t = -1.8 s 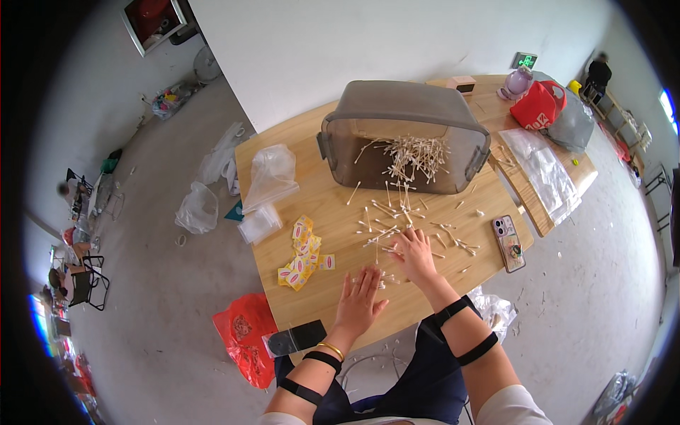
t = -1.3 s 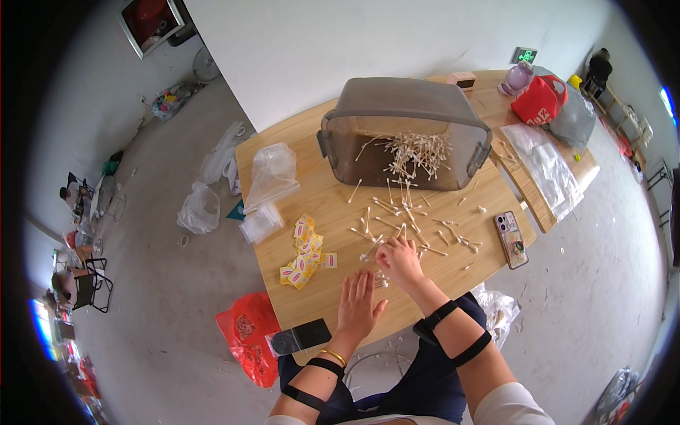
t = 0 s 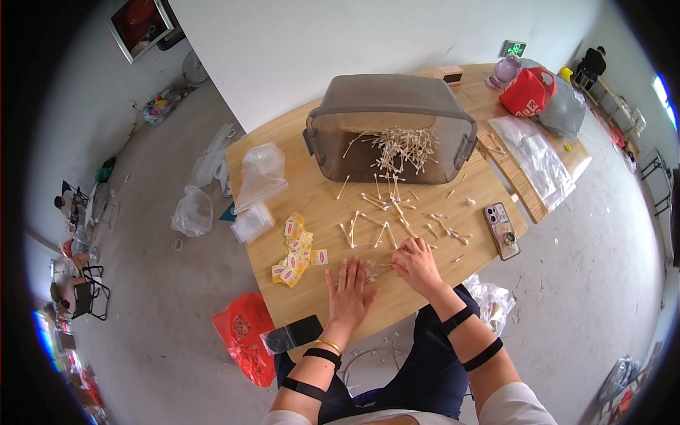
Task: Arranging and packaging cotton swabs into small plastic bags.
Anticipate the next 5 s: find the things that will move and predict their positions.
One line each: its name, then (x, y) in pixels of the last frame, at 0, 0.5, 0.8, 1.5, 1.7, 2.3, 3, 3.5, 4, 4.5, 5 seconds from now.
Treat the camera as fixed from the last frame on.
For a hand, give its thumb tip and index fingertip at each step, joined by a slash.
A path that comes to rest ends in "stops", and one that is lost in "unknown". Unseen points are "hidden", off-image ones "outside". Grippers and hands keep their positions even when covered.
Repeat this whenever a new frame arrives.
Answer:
first bunch of cotton swabs: (367, 273) (369, 282) (363, 283) (362, 283) (366, 291) (363, 287) (364, 289) (365, 286) (364, 288) stops
left hand: (377, 292)/(359, 263) (379, 305)/(361, 275) (373, 300)/(351, 271) (373, 303)/(355, 268) (378, 314)/(359, 280) (378, 312)/(358, 280) (378, 313)/(357, 281) (376, 305)/(355, 273) (379, 315)/(358, 282) (368, 310)/(338, 271) (373, 304)/(343, 268)
right hand: (396, 267)/(395, 261) (377, 259)/(376, 257) (369, 264)/(367, 261) (389, 268)/(385, 264) (388, 272)/(385, 267) (387, 276)/(383, 267) (384, 277)/(381, 267) (383, 276)/(380, 266) (384, 276)/(381, 266) (386, 277)/(383, 268) (373, 279)/(371, 265)

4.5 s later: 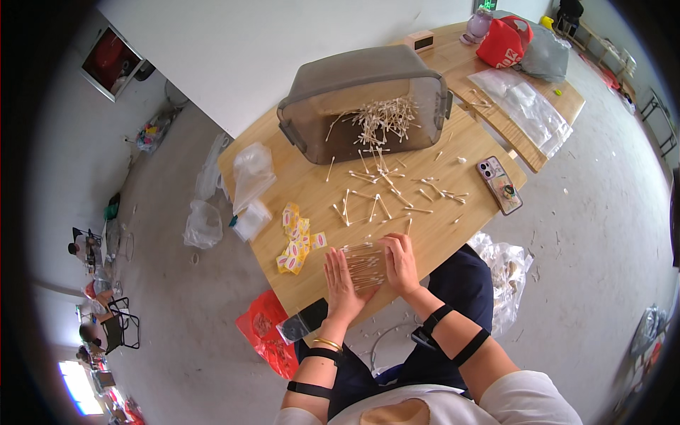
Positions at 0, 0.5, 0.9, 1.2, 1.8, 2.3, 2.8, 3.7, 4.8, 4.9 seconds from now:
first bunch of cotton swabs: (364, 268) (360, 267) (351, 259) (361, 264) (367, 263) (367, 269) (365, 272) (352, 270) stops
left hand: (377, 286)/(339, 251) (381, 279)/(344, 248) (361, 259)/(341, 236) (374, 270)/(352, 242) (376, 273)/(354, 244) (376, 280)/(355, 252) (372, 292)/(352, 256) (349, 258)/(326, 239) (346, 243)/(347, 239) (348, 249)/(348, 241)
right hand: (387, 250)/(382, 241) (374, 254)/(371, 240) (361, 243)/(358, 233) (391, 242)/(384, 233) (386, 250)/(380, 239) (384, 250)/(379, 240) (384, 249)/(380, 240) (370, 250)/(368, 232) (363, 247)/(362, 242) (367, 243)/(368, 237)

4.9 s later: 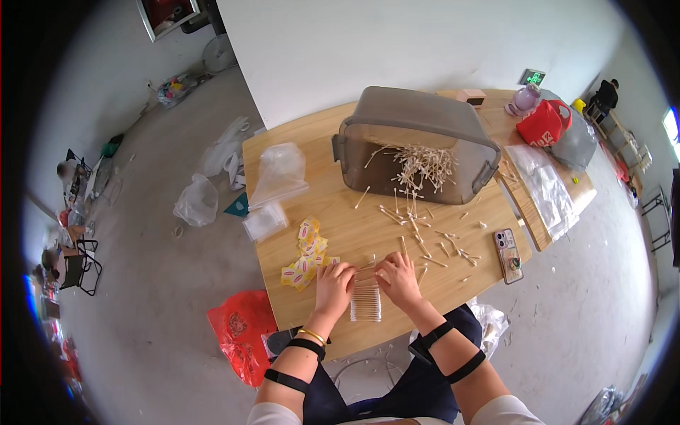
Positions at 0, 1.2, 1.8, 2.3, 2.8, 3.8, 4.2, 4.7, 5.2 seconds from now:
left hand: (354, 278)/(356, 271) (379, 297)/(363, 265) (375, 299)/(354, 266) (355, 291)/(334, 261) (379, 304)/(361, 273) (379, 296)/(366, 266) (376, 300)/(365, 269) (377, 300)/(364, 268) (371, 281)/(350, 253)
right hand: (374, 278)/(377, 272) (396, 263)/(393, 259) (376, 270)/(374, 266) (422, 280)/(418, 267) (386, 266)/(384, 261) (434, 265)/(437, 257) (410, 255)/(413, 251) (412, 241)/(416, 236) (388, 259)/(385, 251)

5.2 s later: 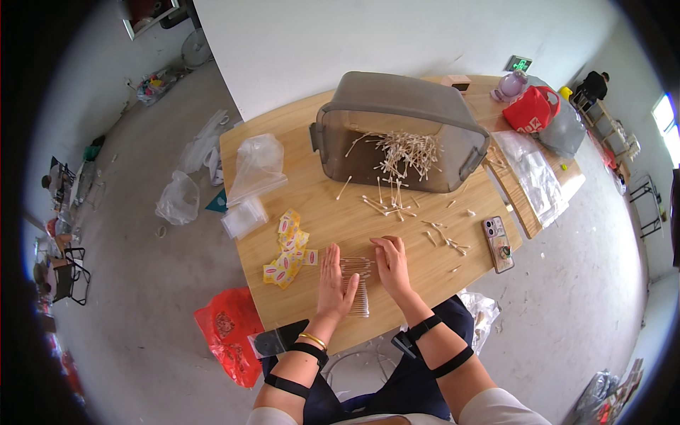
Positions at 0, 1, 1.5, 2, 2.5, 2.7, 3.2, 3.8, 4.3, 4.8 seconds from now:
first bunch of cotton swabs: (358, 302) (356, 300) (352, 298) (353, 299) (353, 302) (355, 305) (358, 312) (349, 316) stops
left hand: (358, 274)/(335, 246) (371, 292)/(350, 255) (356, 304)/(338, 270) (352, 304)/(346, 288) (347, 296)/(344, 291) (347, 295)/(343, 293) (350, 300)/(348, 299) (352, 328)/(332, 298) (362, 328)/(339, 297) (284, 275)/(264, 275)
right hand: (376, 251)/(371, 242) (389, 263)/(389, 251) (387, 263)/(388, 251) (387, 262)/(387, 251) (386, 262)/(386, 251) (386, 262)/(387, 251) (362, 326)/(369, 299) (346, 330)/(363, 294) (347, 328)/(359, 295) unknown

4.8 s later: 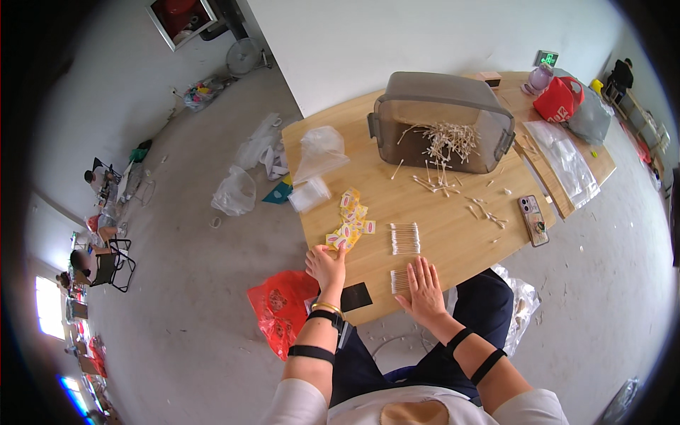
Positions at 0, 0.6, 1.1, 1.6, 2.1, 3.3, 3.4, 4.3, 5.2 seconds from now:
first bunch of cotton swabs: (403, 282) (403, 282) (403, 282) (403, 282) hidden (335, 303) (336, 301) (331, 304) (331, 304)
second bunch of cotton swabs: (405, 239) (405, 239) (405, 239) (405, 239) (405, 239) (405, 239) (405, 239) (404, 240) (408, 268)
small yellow paper label: (334, 242) (336, 244) (396, 277) (397, 283) hidden (334, 302) (336, 300) (331, 303) (331, 303)
small clear plastic bag: (318, 307) (318, 307) (318, 307) (318, 307) (330, 302) (331, 304) (334, 302) (325, 306) (325, 306)
left hand: (343, 249)/(324, 248) (341, 247)/(341, 246) (395, 275)/(391, 267) (396, 273)/(394, 265) (338, 296)/(326, 303) (318, 292)/(321, 306) (320, 291)/(323, 304) (407, 271)/(395, 248) (410, 286)/(397, 256)

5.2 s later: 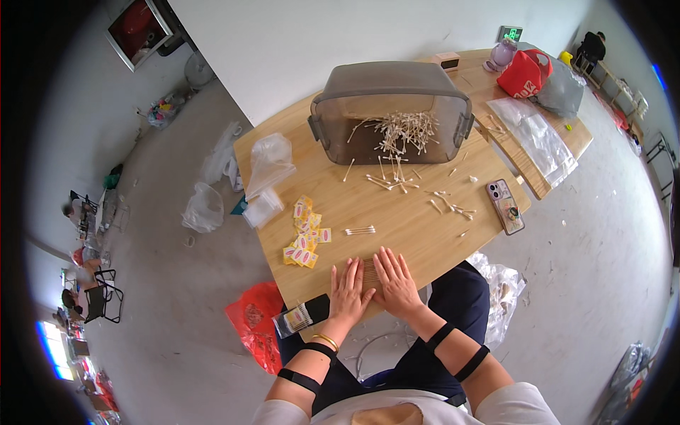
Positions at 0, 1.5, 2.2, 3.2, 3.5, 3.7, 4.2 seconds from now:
second bunch of cotton swabs: (370, 274) (321, 308) (308, 313) stops
small clear plastic bag: (291, 321) (304, 315) (305, 315) (298, 318) stops
left hand: (377, 290)/(360, 261) (285, 297)/(292, 312) (285, 295)/(296, 312) (282, 303)/(295, 315) (285, 302)/(296, 313) (285, 303)/(297, 312) (300, 306)/(300, 307)
right hand: (373, 290)/(377, 255) (332, 321)/(330, 286) (318, 328)/(317, 291) (322, 326)/(322, 290) (310, 331)/(313, 293) stops

